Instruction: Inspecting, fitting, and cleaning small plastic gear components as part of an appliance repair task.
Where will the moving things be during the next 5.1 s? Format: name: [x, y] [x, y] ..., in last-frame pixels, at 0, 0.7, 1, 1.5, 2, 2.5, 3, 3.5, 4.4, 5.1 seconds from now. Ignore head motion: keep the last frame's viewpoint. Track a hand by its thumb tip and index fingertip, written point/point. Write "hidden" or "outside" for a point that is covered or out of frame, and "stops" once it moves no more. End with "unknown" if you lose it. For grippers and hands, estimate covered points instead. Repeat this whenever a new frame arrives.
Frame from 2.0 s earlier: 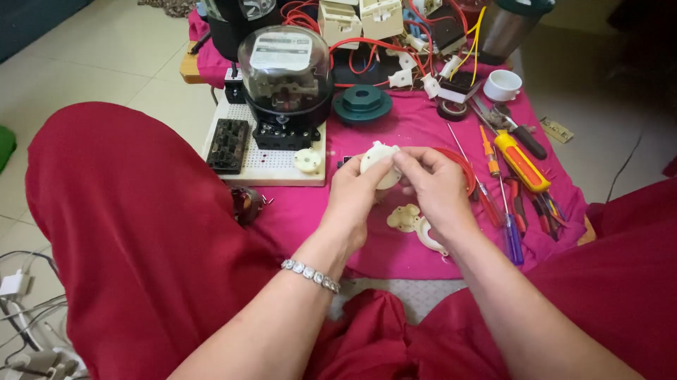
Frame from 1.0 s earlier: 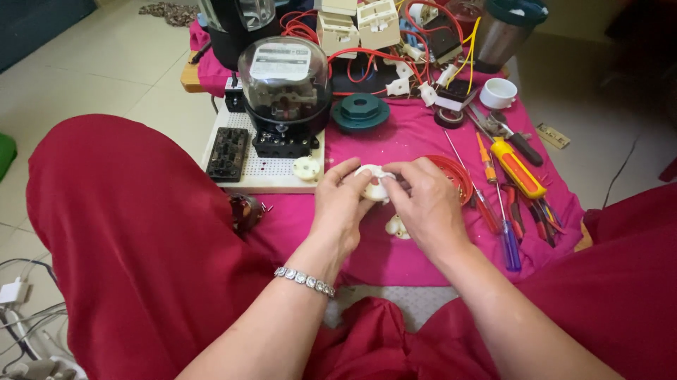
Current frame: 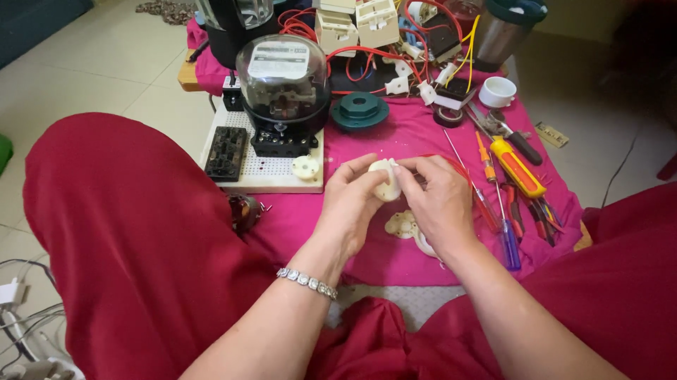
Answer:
cream round plastic cover with center hole: [385, 180] [389, 192] [394, 191] [388, 191] [372, 167] [394, 184] [377, 175] [383, 189] [382, 177] [391, 176]
left hand: [388, 171]/[375, 155] [391, 173]/[378, 163] [390, 174]/[384, 174] [376, 159]/[385, 168] [355, 152]/[358, 148] [380, 166]/[385, 167] [368, 165]/[372, 164] [374, 167]/[386, 172] [367, 163]/[372, 162] [379, 162]/[383, 164]
right hand: [397, 173]/[394, 168] [395, 174]/[391, 160] [396, 174]/[395, 154] [384, 175]/[383, 165] [387, 175]/[380, 165] [404, 169]/[402, 159] [379, 181]/[378, 172] [384, 180]/[380, 166] [396, 177]/[397, 167] [399, 172]/[399, 161]

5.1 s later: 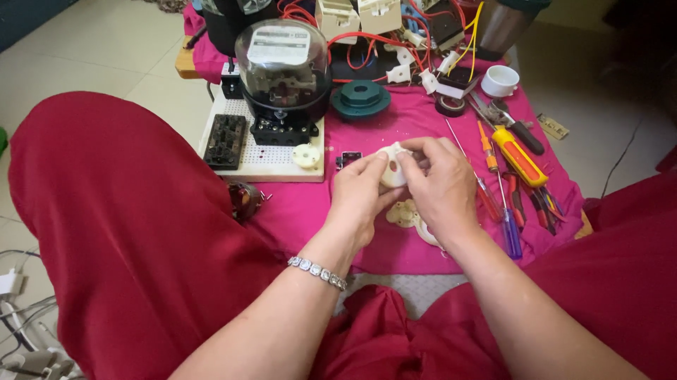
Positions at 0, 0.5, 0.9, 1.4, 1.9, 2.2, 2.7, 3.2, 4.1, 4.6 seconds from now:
cream round plastic cover with center hole: [394, 166] [390, 165] [380, 152] [380, 157] [385, 163] [379, 154] [378, 157] [387, 163] [377, 152] [377, 153]
small white tissue wad: [400, 149] [394, 149] [379, 166] [392, 158] [397, 156] [380, 165] [393, 159] [395, 152] [376, 169] [390, 156]
left hand: [382, 151]/[385, 154] [385, 154]/[387, 155] [366, 148]/[372, 150] [368, 143]/[373, 146] [373, 147]/[378, 151] [364, 149]/[375, 156] [364, 144]/[370, 149] [373, 146]/[378, 152] [358, 148]/[367, 152] [360, 137]/[369, 146]
right hand: [401, 161]/[402, 150] [393, 161]/[395, 152] [376, 173]/[376, 162] [391, 167]/[393, 159] [395, 163]/[398, 157] [377, 175]/[379, 164] [391, 168]/[395, 160] [400, 162]/[401, 155] [372, 176]/[373, 166] [391, 165]/[394, 158]

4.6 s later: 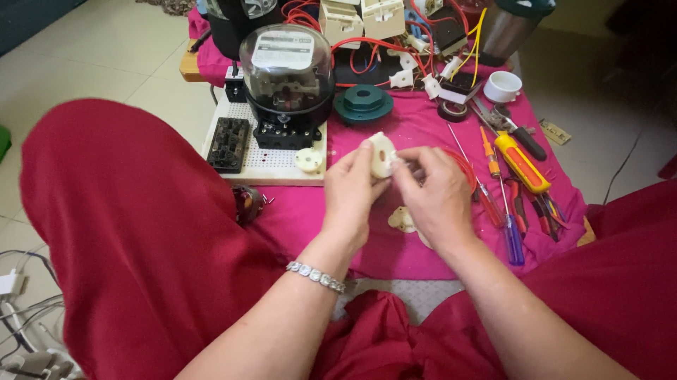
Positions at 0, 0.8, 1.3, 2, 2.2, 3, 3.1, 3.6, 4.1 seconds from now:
cream round plastic cover with center hole: [381, 155] [382, 152] [385, 160] [381, 151] [384, 154] [392, 167] [383, 159] [394, 170] [393, 158]
small white tissue wad: [394, 158] [386, 164] [392, 158] [380, 165] [385, 162] [401, 153] [397, 158] [397, 154] hidden
left hand: [364, 139]/[373, 148] [368, 142]/[376, 148] [371, 144]/[383, 152] [361, 142]/[374, 152] [381, 151]/[395, 166] [379, 147]/[387, 157] [368, 144]/[375, 152] [382, 151]/[386, 158] [384, 151]/[379, 136]
right hand: [394, 168]/[398, 160] [385, 171]/[387, 162] [390, 166]/[394, 158] [379, 175]/[380, 166] [394, 167]/[392, 159] [405, 165]/[406, 160] [399, 169]/[401, 162] [400, 163]/[401, 157] [410, 147]/[411, 140]

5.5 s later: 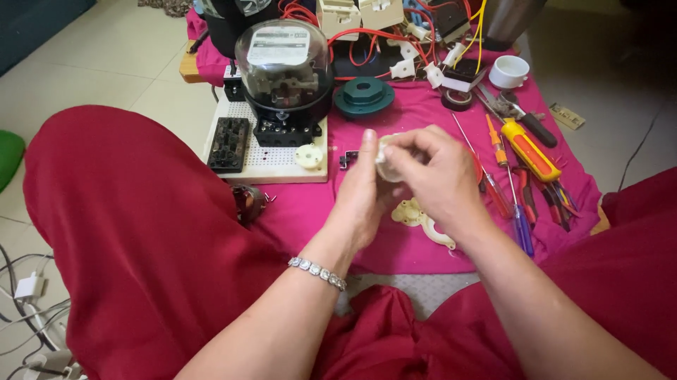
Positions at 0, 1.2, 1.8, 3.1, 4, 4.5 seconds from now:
cream round plastic cover with center hole: [388, 158] [380, 157] [394, 161] [408, 160] [416, 160] [407, 163]
small white tissue wad: [382, 154] [388, 160] [401, 142] [406, 137] [411, 140] [401, 143]
left hand: [369, 125]/[398, 144] [356, 128]/[383, 142] [376, 127]/[404, 147] [400, 137]/[410, 137] [408, 143]/[409, 136] [391, 136]/[403, 141]
right hand: [390, 157]/[385, 150] [391, 164]/[397, 166] [403, 149]/[410, 150] [414, 149]/[416, 146] [419, 148]/[422, 146] [406, 148]/[406, 140]

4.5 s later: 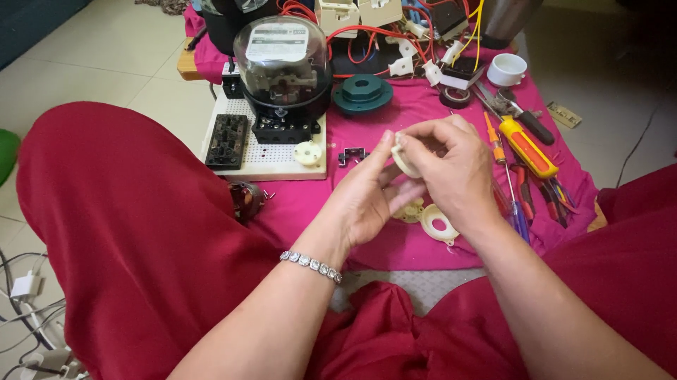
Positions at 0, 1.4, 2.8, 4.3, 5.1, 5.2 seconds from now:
cream round plastic cover with center hole: [404, 158] [417, 151] [406, 157] [397, 141] [405, 146] [407, 147]
left hand: [388, 131]/[400, 137] [409, 135]/[406, 118] [403, 137]/[401, 131] [407, 140]/[384, 112] [406, 138]/[394, 115] [407, 140]/[397, 118]
right hand: [403, 144]/[403, 135] [418, 139]/[418, 133] [408, 146]/[410, 137] [404, 158]/[398, 145] [409, 137]/[408, 129] [410, 138]/[408, 130]

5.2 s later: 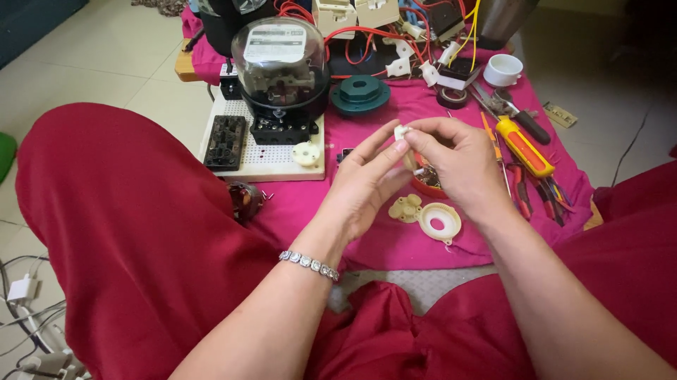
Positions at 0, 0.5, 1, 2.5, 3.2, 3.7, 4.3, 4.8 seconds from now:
left hand: [406, 141]/[395, 119] [388, 131]/[384, 116] [393, 135]/[388, 118] [404, 136]/[397, 118] [413, 156]/[402, 124] [398, 136]/[386, 124] [410, 156]/[401, 133] [407, 147]/[398, 133]
right hand: [409, 139]/[406, 131] [409, 149]/[407, 139] [407, 143]/[402, 135] [419, 128]/[417, 122] [415, 157]/[411, 145] [401, 160]/[404, 153] [403, 157]/[402, 160] [404, 160]/[403, 152]

